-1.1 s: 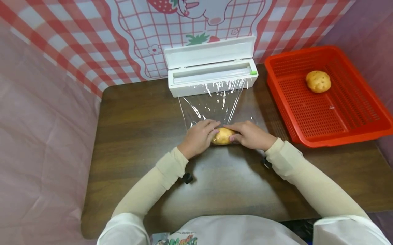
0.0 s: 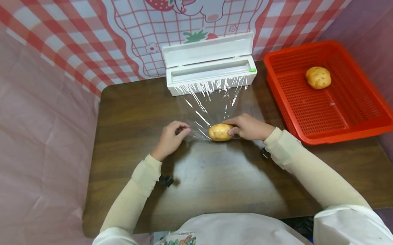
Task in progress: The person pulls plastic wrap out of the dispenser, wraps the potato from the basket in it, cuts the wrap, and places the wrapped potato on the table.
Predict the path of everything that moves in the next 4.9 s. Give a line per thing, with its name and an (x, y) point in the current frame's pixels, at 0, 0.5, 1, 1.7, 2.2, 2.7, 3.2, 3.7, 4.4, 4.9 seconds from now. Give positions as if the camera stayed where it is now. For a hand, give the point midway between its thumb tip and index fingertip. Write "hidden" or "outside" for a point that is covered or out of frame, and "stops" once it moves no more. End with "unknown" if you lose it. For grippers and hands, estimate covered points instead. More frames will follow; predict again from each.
yellow potato: (220, 132) (222, 130) (223, 126) (223, 124) (222, 121) (223, 120) (223, 120) (220, 124) stops
clear plastic wrap sheet: (217, 111) (216, 110) (217, 107) (218, 104) (218, 102) (218, 103) (219, 104) (248, 108) stops
left hand: (193, 128) (226, 134) (227, 128) (226, 121) (225, 118) (224, 120) (228, 118) (245, 76) (259, 74) (259, 77)
right hand: (228, 128) (228, 126) (231, 116) (226, 123) (225, 120) (227, 116) (240, 94) (252, 70) (256, 75) (255, 76)

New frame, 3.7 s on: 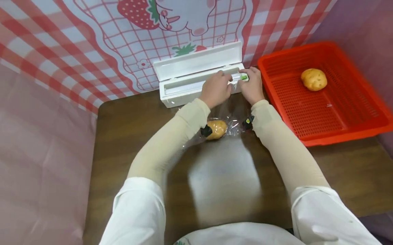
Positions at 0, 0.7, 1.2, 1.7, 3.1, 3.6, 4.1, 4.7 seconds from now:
clear plastic wrap sheet: (222, 118) (222, 118) (222, 118) (222, 118) (222, 118) (208, 114) stops
left hand: (234, 84) (249, 81) (249, 84) (233, 82) (189, 103) (220, 132) (221, 130) (219, 129)
right hand: (242, 76) (247, 82) (247, 82) (243, 83) (241, 82) (239, 80) (246, 77) (219, 127)

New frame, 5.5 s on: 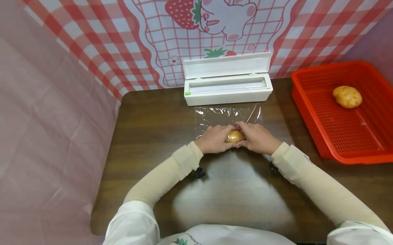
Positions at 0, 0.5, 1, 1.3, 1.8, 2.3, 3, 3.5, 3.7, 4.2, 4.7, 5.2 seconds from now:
yellow potato: (234, 137) (234, 139) (234, 136) (233, 134) (233, 132) (234, 130) (234, 125) (233, 125) (233, 124) (232, 126) (232, 130) (232, 132)
clear plastic wrap sheet: (230, 122) (230, 124) (231, 124) (231, 124) (231, 122) (233, 123) (231, 120) (231, 121) (232, 121) (232, 124) (232, 129) (232, 131)
left hand: (240, 137) (239, 139) (236, 136) (235, 134) (236, 127) (234, 125) (233, 130) (232, 125) (233, 123) (233, 126) (233, 131) (234, 131)
right hand: (238, 134) (239, 136) (239, 131) (239, 133) (237, 134) (236, 128) (236, 122) (236, 124) (237, 124) (237, 124) (236, 129) (235, 129)

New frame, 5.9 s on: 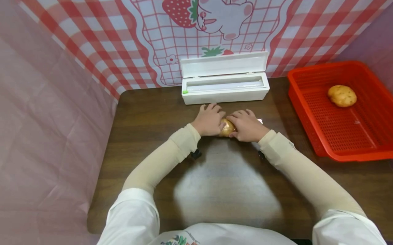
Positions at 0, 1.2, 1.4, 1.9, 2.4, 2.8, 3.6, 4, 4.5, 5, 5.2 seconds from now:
yellow potato: (227, 127) (227, 123) (227, 124) (228, 130) (227, 126) (228, 125) (231, 124) (234, 134) (235, 139) (230, 141) (229, 142)
clear plastic wrap sheet: (227, 127) (227, 123) (227, 124) (228, 130) (227, 126) (228, 125) (229, 133) (233, 142) (233, 146) (227, 149) (226, 150)
left hand: (229, 118) (227, 121) (228, 124) (230, 127) (227, 127) (229, 124) (240, 122) (245, 132) (244, 137) (238, 138) (236, 138)

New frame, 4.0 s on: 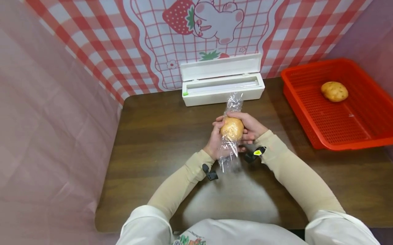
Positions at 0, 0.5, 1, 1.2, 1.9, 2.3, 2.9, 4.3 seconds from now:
yellow potato: (232, 129) (232, 134) (228, 137) (227, 137) (219, 137) (221, 137) (221, 128) (223, 130)
clear plastic wrap sheet: (230, 137) (231, 141) (226, 144) (225, 145) (218, 150) (219, 150) (221, 141) (225, 146)
left hand: (241, 126) (241, 131) (235, 133) (234, 133) (225, 130) (228, 127) (226, 122) (228, 117)
right hand: (225, 117) (227, 121) (222, 123) (220, 122) (216, 129) (219, 131) (228, 126) (219, 139)

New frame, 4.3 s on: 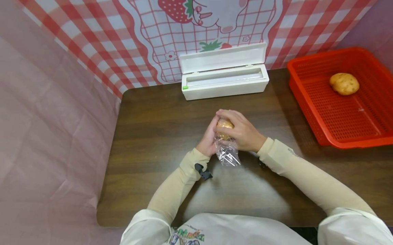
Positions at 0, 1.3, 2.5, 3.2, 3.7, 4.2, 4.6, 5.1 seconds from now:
yellow potato: (225, 127) (220, 129) (220, 127) (225, 135) (223, 143) (224, 143) (226, 145) (227, 149)
clear plastic wrap sheet: (227, 144) (219, 148) (220, 137) (226, 143) (225, 142) (225, 141) (227, 143) (227, 147)
left hand: (230, 113) (226, 118) (227, 117) (227, 124) (231, 127) (231, 126) (231, 129) (231, 132)
right hand: (220, 136) (213, 144) (214, 151) (219, 146) (223, 130) (222, 124) (222, 129) (225, 135)

